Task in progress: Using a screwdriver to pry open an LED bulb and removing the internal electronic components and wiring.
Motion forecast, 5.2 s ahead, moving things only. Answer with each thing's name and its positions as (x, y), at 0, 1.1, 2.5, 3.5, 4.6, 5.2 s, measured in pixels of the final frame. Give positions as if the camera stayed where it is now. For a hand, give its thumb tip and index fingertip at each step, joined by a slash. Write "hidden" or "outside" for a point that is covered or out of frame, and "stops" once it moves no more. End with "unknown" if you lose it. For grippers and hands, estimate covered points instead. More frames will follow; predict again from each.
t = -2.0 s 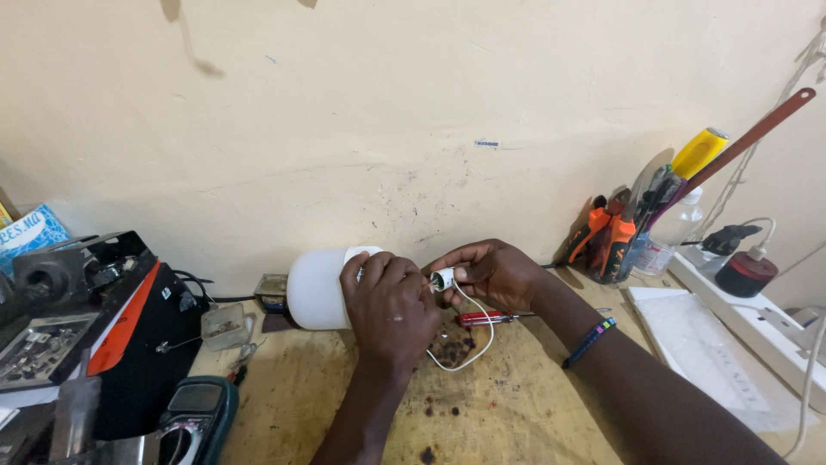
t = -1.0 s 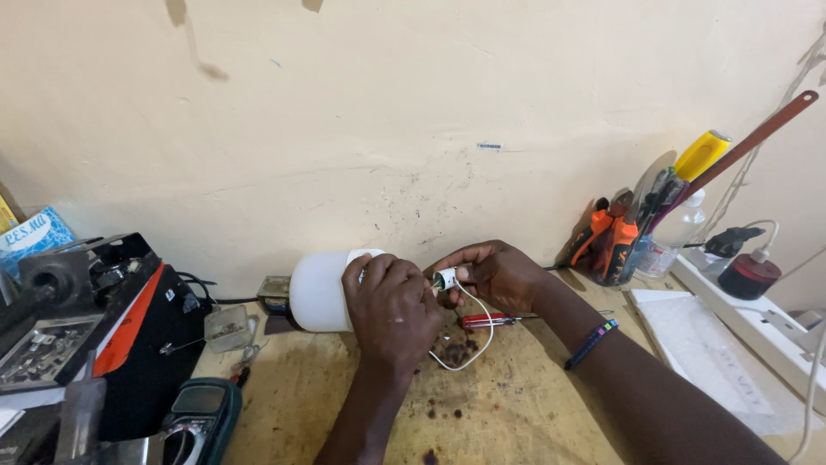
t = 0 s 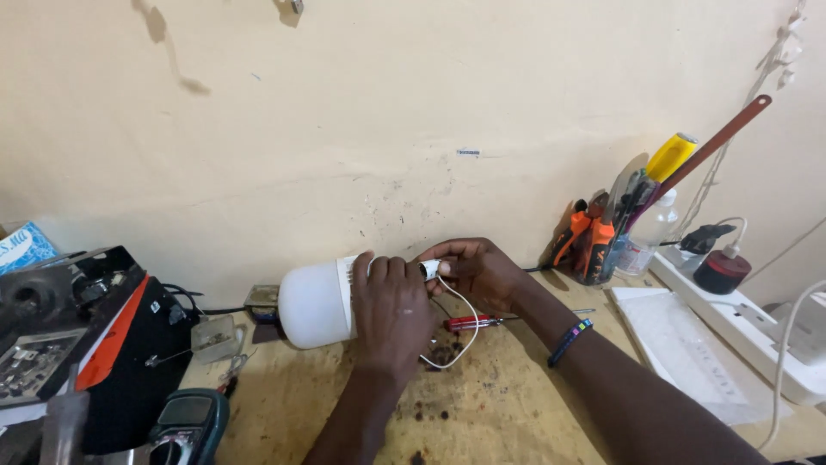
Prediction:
left hand: (415, 285)/(412, 283) (432, 285)/(414, 286) (437, 286)/(418, 286) (424, 281)/(424, 293) (438, 276)/(424, 291) (424, 286)/(424, 290)

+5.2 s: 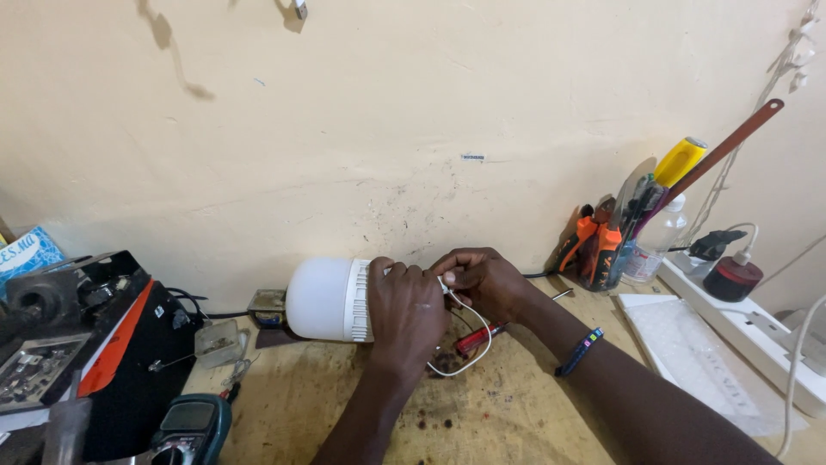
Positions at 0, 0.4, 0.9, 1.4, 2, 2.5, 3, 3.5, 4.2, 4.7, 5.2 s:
left hand: (428, 291)/(428, 294) (429, 285)/(422, 287) (439, 287)/(436, 282) (440, 288)/(438, 281) (438, 281)/(436, 270) (439, 277)/(430, 274) (443, 279)/(435, 273) (444, 281)/(438, 273) (449, 279)/(440, 276) (449, 278)/(443, 270) (449, 286)/(437, 270)
right hand: (441, 279)/(435, 271) (444, 275)/(434, 266) (460, 273)/(449, 253) (466, 283)/(456, 253) (454, 267)/(439, 260) (448, 253)/(431, 264) (452, 255)/(434, 263) (456, 257)/(437, 264) (457, 259)/(441, 265) (453, 262)/(439, 262) (443, 268)/(430, 262)

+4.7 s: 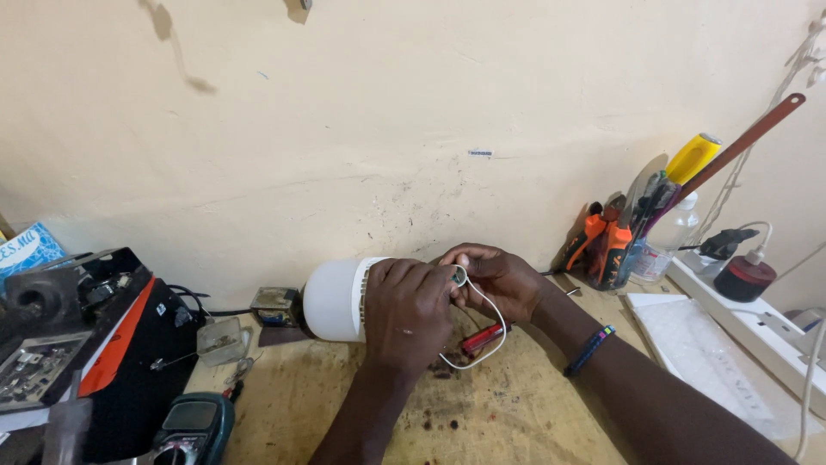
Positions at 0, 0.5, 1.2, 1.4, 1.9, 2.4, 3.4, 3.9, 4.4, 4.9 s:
large white LED bulb: (347, 300) (347, 298) (354, 311) (354, 311) (354, 311) (354, 311) (342, 319) (337, 308) stops
white bulb base with circuit board and cable: (458, 275) (447, 279) (442, 293) (440, 296) (443, 300) (443, 309) (455, 296) (447, 300) stops
black tweezers: hidden hidden hidden hidden hidden (478, 218) (479, 234) (477, 242) (464, 252) (465, 270)
left hand: (455, 278)/(449, 269) (455, 286)/(444, 269) (516, 268)/(526, 243) (630, 231)/(625, 205) (665, 183)/(648, 190) (472, 186)/(475, 186) (441, 285)/(440, 296) (433, 290)/(427, 301) stops
right hand: (459, 261)/(445, 261) (449, 267)/(436, 261) (453, 283)/(450, 284) (457, 281)/(452, 281) (460, 283)/(451, 279) (452, 284)/(444, 283) (460, 256)/(451, 258) (457, 267)/(447, 262) (452, 289)/(444, 266) (450, 294)/(447, 285)

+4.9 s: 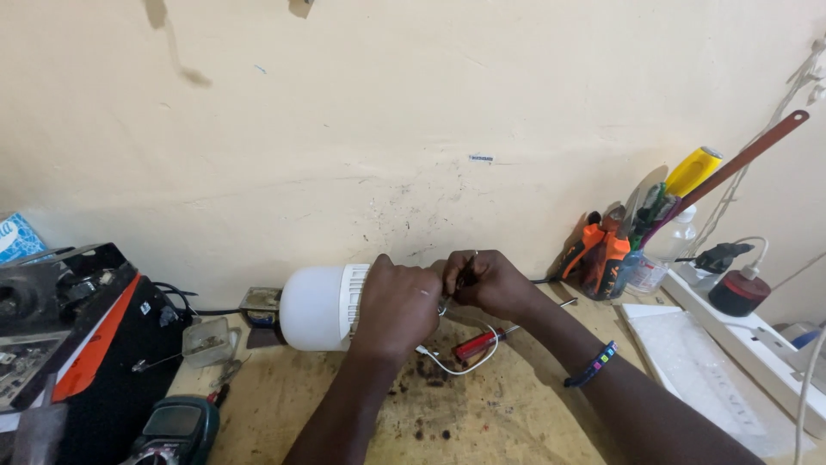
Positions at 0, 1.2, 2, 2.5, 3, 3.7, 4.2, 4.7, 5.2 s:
right hand: (447, 298)/(444, 289) (447, 296)/(451, 299) (453, 298)/(451, 286) (452, 293)/(453, 284) (447, 300)/(446, 286) (451, 277)/(450, 267) (447, 284)/(448, 273) (446, 280)/(448, 268) (443, 283)/(443, 268)

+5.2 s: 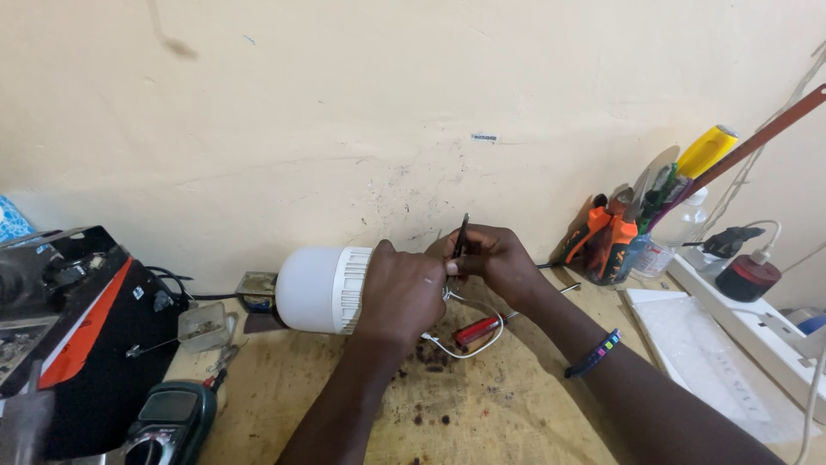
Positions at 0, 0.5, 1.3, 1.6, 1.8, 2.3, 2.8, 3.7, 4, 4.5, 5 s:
black tweezers: (460, 247) (466, 248) (461, 253) (455, 264) (454, 266) (465, 253) (470, 249) (469, 257) (467, 259) (465, 260) (468, 246)
right hand: (444, 269)/(443, 252) (446, 276)/(446, 261) (443, 279)/(440, 263) (440, 280)/(440, 274) (443, 274)/(444, 276) (447, 282)/(446, 265) (440, 276)/(444, 262) (444, 278)/(446, 270) (441, 281)/(445, 275) (440, 283)/(442, 276) (443, 279)/(445, 263)

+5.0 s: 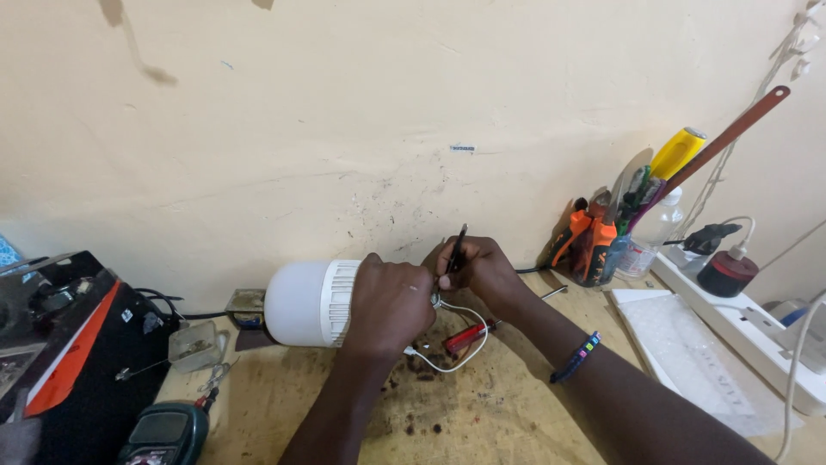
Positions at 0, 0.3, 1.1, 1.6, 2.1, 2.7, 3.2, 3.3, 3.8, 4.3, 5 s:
white bulb base with circuit board and cable: (436, 300) (434, 291) (434, 274) (432, 269) (432, 267) (421, 257) (426, 252) (425, 254) stops
black tweezers: (456, 253) (457, 245) (446, 237) (448, 238) (449, 235) (451, 257) (455, 252) stops
left hand: (418, 284)/(415, 302) (414, 283)/(412, 301) (417, 278)/(427, 258) (419, 277)/(420, 265) (415, 273)/(424, 264) (405, 266)/(411, 261) (410, 264)/(414, 258) (411, 263)/(414, 258) (414, 263)/(415, 262) (415, 265)/(418, 263) (411, 262)/(414, 256)
right hand: (432, 286)/(433, 271) (435, 271)/(432, 258) (446, 249)/(435, 251) (437, 261)/(432, 256) stops

